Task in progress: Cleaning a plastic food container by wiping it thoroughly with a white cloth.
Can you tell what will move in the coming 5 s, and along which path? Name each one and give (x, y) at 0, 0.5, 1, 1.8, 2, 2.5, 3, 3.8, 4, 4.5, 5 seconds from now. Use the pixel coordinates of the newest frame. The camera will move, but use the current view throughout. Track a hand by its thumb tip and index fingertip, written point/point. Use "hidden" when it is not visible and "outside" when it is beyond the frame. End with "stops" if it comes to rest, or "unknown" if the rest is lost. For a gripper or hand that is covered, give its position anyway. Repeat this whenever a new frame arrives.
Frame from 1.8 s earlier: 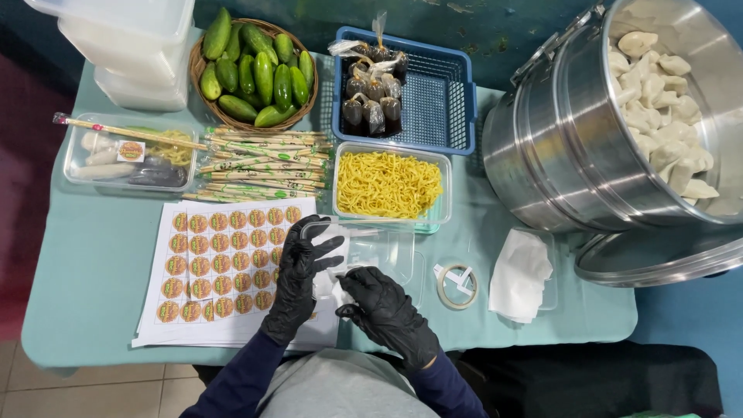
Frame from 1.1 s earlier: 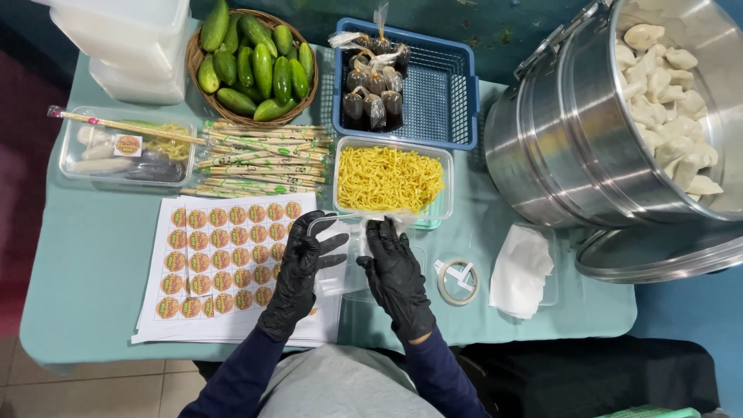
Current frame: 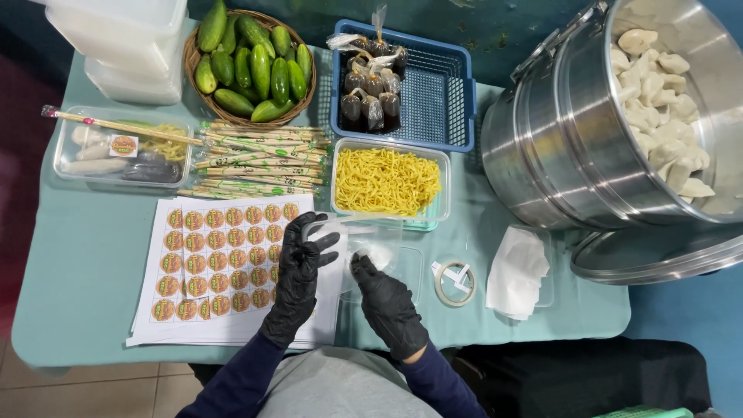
clear plastic food container: (354, 250) (353, 246) (357, 250) (369, 257) (361, 259) (342, 242) (350, 242) (407, 275) (395, 256) (326, 229) (367, 223)
white wiping cloth: (374, 257) (356, 252) (339, 258) (337, 243) (359, 233) (397, 275) (429, 253) (350, 290) (359, 285) (435, 258) (361, 213)
left hand: (314, 244)/(310, 215) (301, 246)/(304, 217) (300, 246)/(306, 217) (319, 238)/(324, 216) (320, 239)/(326, 217) (302, 234)/(303, 210) (278, 228)/(301, 203) (332, 251)/(349, 222) (318, 251)/(333, 219) (270, 227)/(270, 202) (333, 244)/(341, 214)
right hand: (360, 284)/(349, 257) (370, 295)/(343, 272) (339, 301)/(336, 268) (320, 294)/(314, 260) (359, 264)/(346, 237) (411, 267)/(416, 250) (447, 249)/(448, 233) (381, 265)/(370, 256) (396, 265)/(387, 254) (440, 261)/(437, 244) (360, 245)/(351, 229)

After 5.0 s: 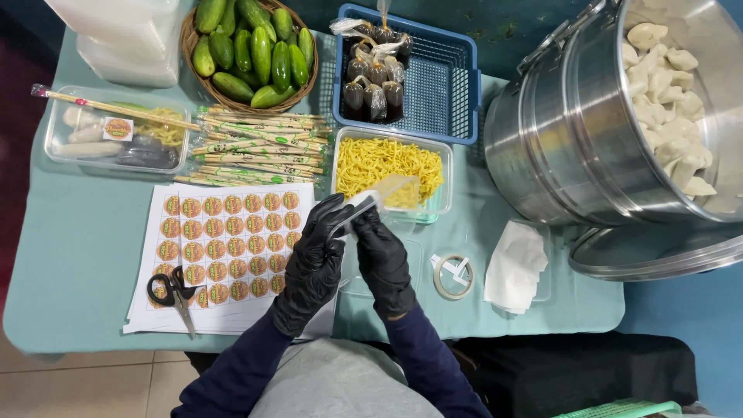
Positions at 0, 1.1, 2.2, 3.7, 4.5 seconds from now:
clear plastic food container: (371, 215) (372, 235) (364, 229) (359, 226) (348, 231)
white wiping cloth: (365, 204) (388, 206) (336, 267) (337, 253) (374, 255)
left hand: (336, 235)/(345, 205) (336, 226)/(337, 199) (309, 221)/(320, 196) (301, 216)/(312, 199) (307, 222)/(300, 195)
right hand: (362, 237)/(354, 220) (368, 233)/(364, 205) (318, 265)/(324, 278) (337, 291)/(323, 268) (378, 266)/(361, 258)

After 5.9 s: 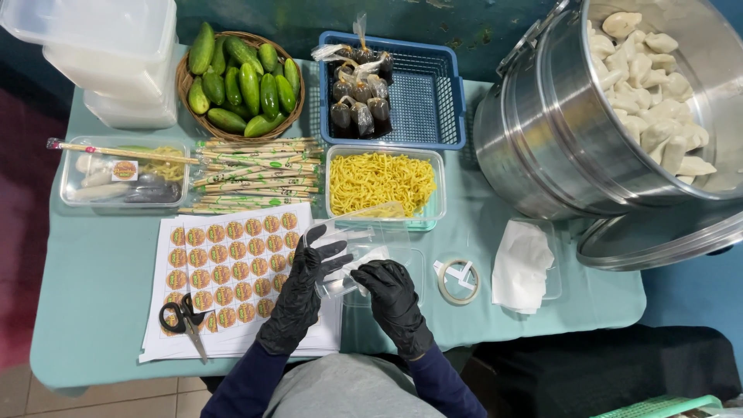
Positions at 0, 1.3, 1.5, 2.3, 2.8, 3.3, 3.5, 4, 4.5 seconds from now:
clear plastic food container: (358, 247) (384, 260) (376, 249) (375, 263) (349, 253) (357, 251) (374, 257) (377, 275) (328, 231)
white wiping cloth: (369, 262) (352, 248) (340, 248) (341, 248) (369, 271) (376, 227) (338, 249) (346, 250) (357, 299)
left hand: (304, 256)/(320, 228) (347, 275)/(342, 244) (345, 266)/(347, 239) (344, 269)/(346, 242) (303, 248)/(301, 217) (317, 250)/(314, 223) (328, 251)/(325, 223) (344, 257)/(349, 233) (275, 255)/(270, 225)
right hand: (375, 276)/(349, 272) (355, 264)/(349, 259) (346, 268)/(337, 257) (336, 257)/(337, 249) (368, 257)/(363, 252) (366, 243)/(368, 233) (340, 262)/(339, 255) (348, 269)/(343, 258) (363, 291)/(354, 283)

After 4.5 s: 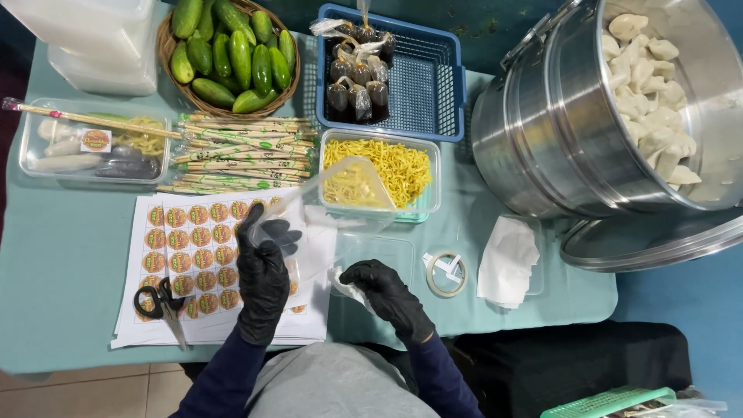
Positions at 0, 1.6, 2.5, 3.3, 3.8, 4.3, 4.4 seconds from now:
clear plastic food container: (325, 217) (362, 275) stops
clear plastic lid: (375, 265) (425, 282) (370, 237) (361, 229) (367, 235) (369, 252) (368, 253)
white wiping cloth: (349, 288) hidden (358, 236) (347, 242) (352, 236) (357, 240) (359, 238)
left hand: (267, 240)/(263, 207) (342, 260)/(326, 229) (352, 306)/(358, 260) (283, 236)/(340, 209) (291, 227)/(359, 227) (313, 222)/(362, 227) (318, 218)/(364, 228)
right hand: (356, 280)/(348, 271) (478, 270)/(470, 256) (357, 256)/(346, 250) (344, 273)/(326, 266) (345, 266)/(331, 254) (344, 269)/(333, 255) (344, 264)/(333, 249)

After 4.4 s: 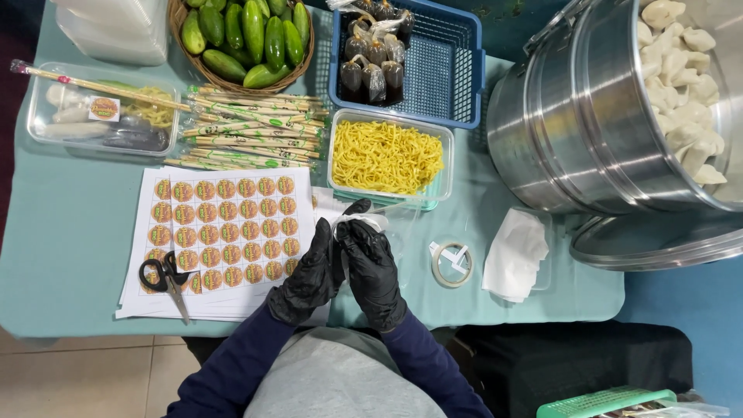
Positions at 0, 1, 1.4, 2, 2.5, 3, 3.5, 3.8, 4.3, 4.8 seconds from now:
clear plastic lid: (374, 239) (372, 248) (372, 247) (359, 225) (359, 227) (364, 228) (366, 233) (370, 241) (373, 247) (363, 253)
white wiping cloth: (365, 223) (404, 214) (423, 215) (355, 251) (361, 238) (351, 234) (350, 245) (360, 227) (362, 232) (372, 228)
left hand: (324, 200)/(371, 213) (324, 211)/(363, 199) (312, 218)/(360, 202) (295, 211)/(340, 183) (295, 209)/(340, 187) (317, 193)/(357, 196) (304, 190)/(356, 192) (285, 203)/(342, 192) (314, 209)/(357, 220) (324, 211)/(351, 214)
right hand: (348, 249)/(337, 233) (390, 238)/(384, 213) (407, 232)/(403, 212) (342, 271)/(335, 258) (347, 258)/(336, 245) (341, 259)/(326, 247) (338, 271)/(322, 258) (347, 256)/(328, 241) (349, 257)/(333, 243) (357, 254)/(344, 235)

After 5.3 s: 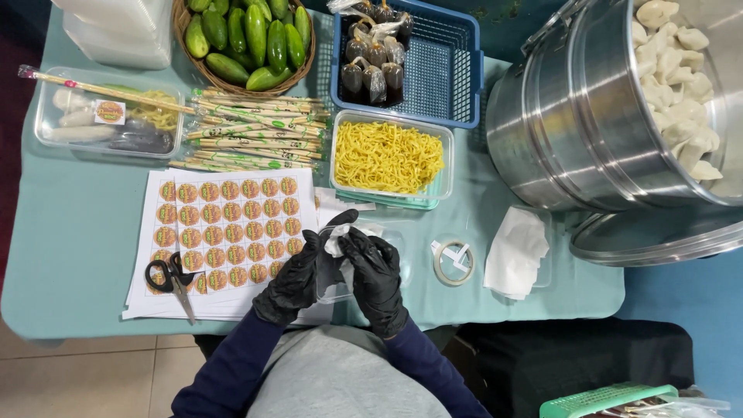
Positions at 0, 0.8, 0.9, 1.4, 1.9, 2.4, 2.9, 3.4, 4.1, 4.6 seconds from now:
clear plastic lid: (362, 260) (358, 260) (361, 262) (364, 255) (335, 237) (341, 234) (338, 229) (396, 253) (358, 243) (352, 250)
white wiping cloth: (346, 240) (366, 247) (371, 249) (337, 261) (367, 260) (323, 283) (359, 264) (371, 230) (375, 230) (375, 225)
left hand: (313, 241)/(322, 224) (303, 225)/(346, 214) (308, 224)/(351, 216) (304, 201)/(358, 222) (260, 209)/(309, 187) (267, 210)/(317, 184) (264, 213)/(316, 185) (301, 225)/(353, 208) (310, 228)/(366, 209) (343, 252)/(350, 233)
right hand: (360, 257)/(341, 240) (377, 257)/(365, 228) (379, 257)/(370, 227) (335, 266)/(320, 254) (371, 264)/(356, 264) (327, 281)/(321, 277) (366, 259)/(360, 247) (381, 244)/(385, 231) (371, 255)/(376, 246) (367, 252)/(364, 241)

